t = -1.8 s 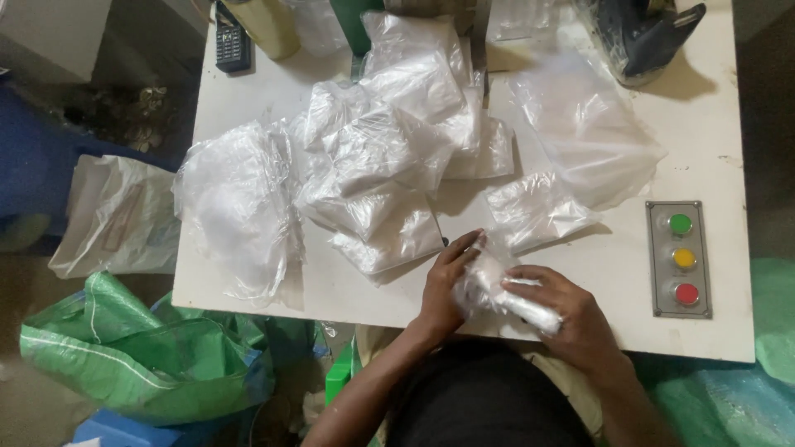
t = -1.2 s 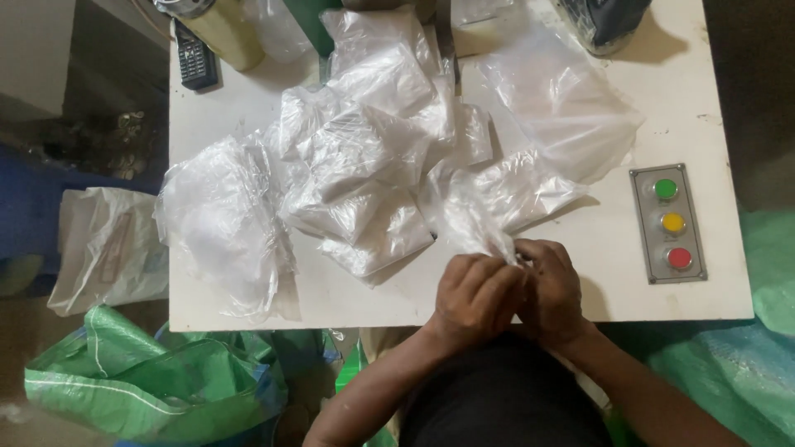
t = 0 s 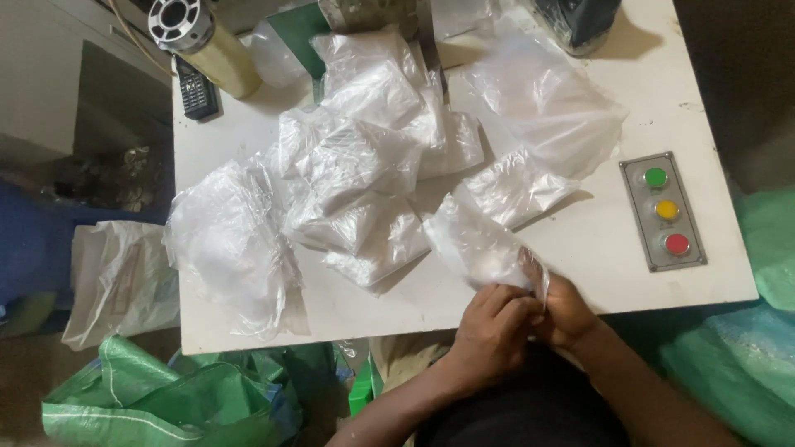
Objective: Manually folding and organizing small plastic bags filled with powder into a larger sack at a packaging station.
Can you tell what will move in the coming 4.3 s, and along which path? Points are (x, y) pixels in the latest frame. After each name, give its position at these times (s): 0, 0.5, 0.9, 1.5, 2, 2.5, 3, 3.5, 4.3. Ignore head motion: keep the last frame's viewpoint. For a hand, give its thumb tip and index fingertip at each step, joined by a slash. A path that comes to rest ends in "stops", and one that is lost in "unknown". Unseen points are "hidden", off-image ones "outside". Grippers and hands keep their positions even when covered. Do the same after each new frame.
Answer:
folded plastic bag packet: (482, 246) (501, 280) (507, 277) (547, 266) (493, 297) (490, 322) (433, 284) (402, 264) (425, 241)
left hand: (528, 313)/(538, 307) (518, 277)/(499, 227) (478, 290)/(467, 243) (497, 272)/(507, 264) (487, 273)/(480, 260) (481, 292)/(472, 285) (420, 292)/(418, 298) (399, 278)/(398, 282) (393, 247)/(387, 242)
right hand: (517, 255)/(515, 269) (584, 239)/(565, 220) (439, 299)/(443, 232) (553, 288)/(552, 242) (502, 267)/(496, 262) (493, 285)/(505, 290) outside (621, 6)/(630, 25) (491, 227)/(495, 225)

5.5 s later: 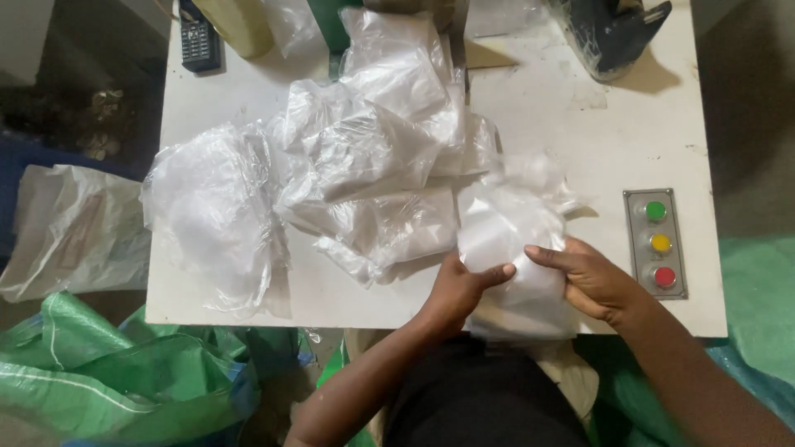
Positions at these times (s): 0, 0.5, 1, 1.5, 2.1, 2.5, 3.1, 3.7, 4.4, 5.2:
bundle of translucent plastic bags: (515, 255) (516, 339) (482, 314) (491, 286) (568, 257) (515, 299) (552, 309) (588, 311) (523, 298) (521, 246)
clear plastic wrapper bag: hidden hidden hidden hidden (214, 243) (222, 249) (488, 305) (497, 278) (500, 265) (523, 246)
left hand: (530, 268)/(514, 246) (481, 315)/(487, 313) (464, 271)/(453, 244) (481, 280)/(472, 275) (247, 266)/(238, 269) (242, 282)/(249, 281) (448, 266)/(486, 275) (475, 296)/(452, 300) (477, 284)/(501, 264) (525, 304)/(526, 304)
right hand: (529, 251)/(521, 237) (526, 330)/(512, 313) (494, 330)/(477, 285) (496, 311)/(501, 268) (557, 245)/(541, 234) (511, 309)/(507, 277) (565, 330)/(559, 291) (574, 329)/(559, 286) (529, 297)/(508, 265) (540, 285)/(527, 276)

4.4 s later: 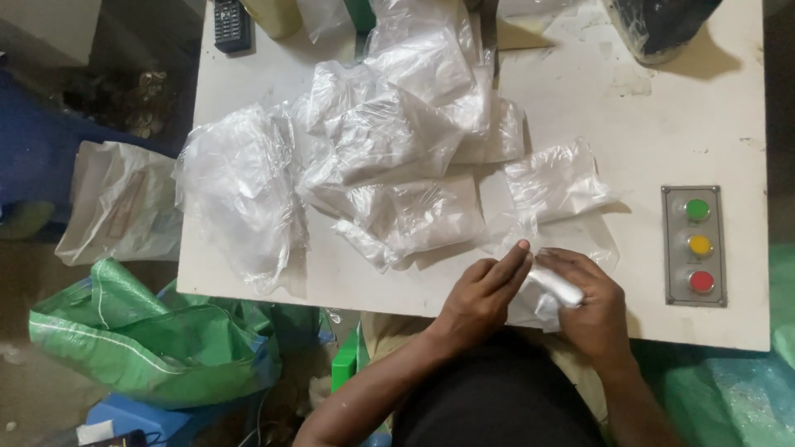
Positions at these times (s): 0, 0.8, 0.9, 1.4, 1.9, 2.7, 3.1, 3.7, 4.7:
bundle of translucent plastic bags: (547, 291) (548, 236) (544, 226) (515, 252) (542, 261) (534, 263) (523, 292) (517, 310) (508, 316)
clear plastic wrapper bag: (524, 255) (551, 236) (544, 229) (515, 252) (542, 261) (534, 263) (523, 292) (517, 310) (508, 316)
left hand: (499, 272)/(526, 253) (548, 295)/(549, 295) (552, 294)/(556, 293) (555, 323)/(566, 297) (543, 283)/(545, 240) (547, 299)/(553, 292) (486, 265)/(488, 266) (521, 285)/(513, 255) (499, 275)/(499, 284)
right hand: (554, 290)/(534, 255) (566, 278)/(553, 268) (556, 298)/(553, 289) (563, 266)/(541, 276) (524, 260)/(519, 213) (631, 276)/(630, 238) (538, 300)/(549, 269) (549, 264)/(544, 257) (523, 296)/(520, 285)

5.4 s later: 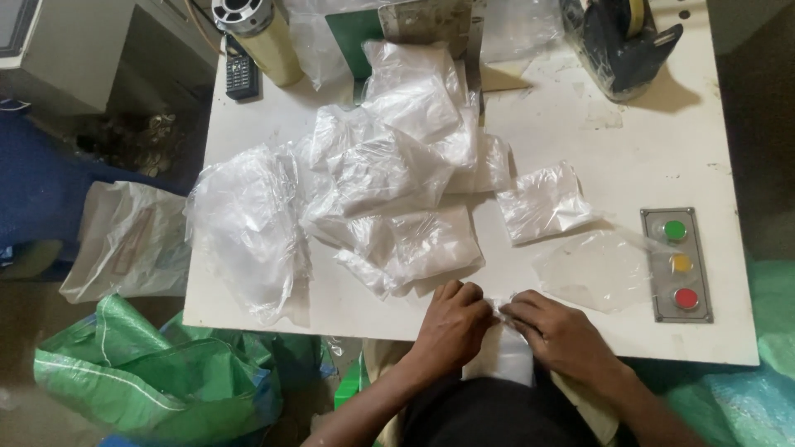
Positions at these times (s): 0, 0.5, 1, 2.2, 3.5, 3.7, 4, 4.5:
folded plastic bag packet: (432, 242) (432, 242) (432, 242) (432, 242) (432, 242) (432, 242) (417, 243) (390, 311)
bundle of translucent plastic bags: (499, 345) (504, 353) (450, 318) (414, 306) (461, 290) (461, 322) (424, 343) (366, 340)
clear plastic wrapper bag: (499, 345) (504, 353) (450, 318) (414, 306) (461, 290) (461, 322) (424, 343) (366, 340)
left hand: (494, 314)/(484, 318) (501, 333)/(495, 303) (432, 311)/(424, 321) (396, 308)/(393, 318) (483, 305)/(479, 298) (456, 312)/(456, 313) (395, 326)/(415, 309) (358, 331)/(349, 295)
right hand: (510, 325)/(501, 305) (510, 328)/(511, 341) (564, 283)/(556, 287) (676, 206)/(681, 197) (492, 293)/(507, 311) (480, 308)/(491, 314) (459, 265)/(431, 233) (395, 211)/(408, 189)

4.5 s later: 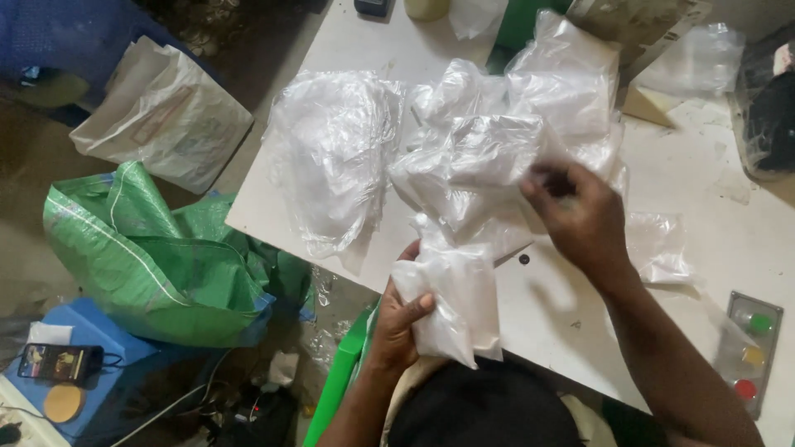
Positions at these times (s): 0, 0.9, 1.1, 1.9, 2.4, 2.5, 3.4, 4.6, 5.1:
bundle of translucent plastic bags: (432, 310) (411, 310) (423, 306) (440, 372) (447, 241) (465, 242) (708, 375) hidden hidden
bunch of plastic bag packets: (466, 168) (456, 196) (451, 201) (507, 213) (554, 264) (540, 261) (675, 367) hidden hidden
bunch of plastic bag packets: (562, 112) (562, 112) (562, 112) (562, 112) (562, 112) (562, 112) (562, 112) (536, 135) hidden
left hand: (433, 300)/(421, 258) (393, 300)/(386, 279) (419, 311)/(373, 264) (418, 372)/(413, 352) (459, 258)/(448, 234) (484, 257)/(465, 226) (688, 413)/(694, 357) (487, 294)/(487, 283) (510, 288)/(509, 287)
right hand: (521, 194)/(538, 177) (458, 288)/(449, 199) (464, 280)/(453, 209) (517, 233)/(508, 214) (565, 284)/(576, 258) (560, 276)/(575, 246) (704, 400)/(712, 341) (558, 181)/(557, 125) unknown

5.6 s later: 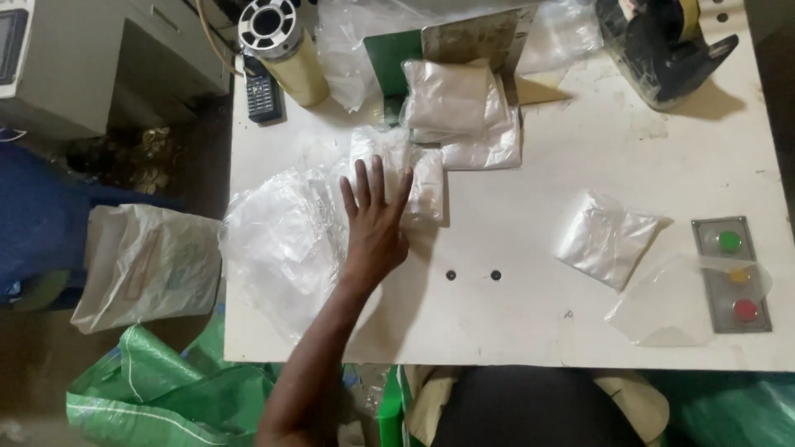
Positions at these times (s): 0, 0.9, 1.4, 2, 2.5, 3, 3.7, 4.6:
bunch of plastic bag packets: (404, 180) (419, 304) (516, 260) hidden hidden hidden hidden hidden
bunch of plastic bag packets: (460, 112) (452, 166) (542, 310) hidden hidden hidden hidden hidden
left hand: (394, 234)/(410, 174) (390, 319)/(390, 293) (507, 288)/(488, 251) (593, 246)/(579, 232) (556, 269)/(546, 261) (418, 174)/(449, 153) (336, 44)/(381, 69) (330, 33)/(327, 71)
right hand: (676, 293)/(711, 244) (465, 197)/(463, 154) (539, 293)/(548, 259) (698, 333)/(703, 322) (699, 292)/(692, 277) (749, 264)/(726, 254) (528, 225)/(516, 219) (544, 18)/(593, 25)

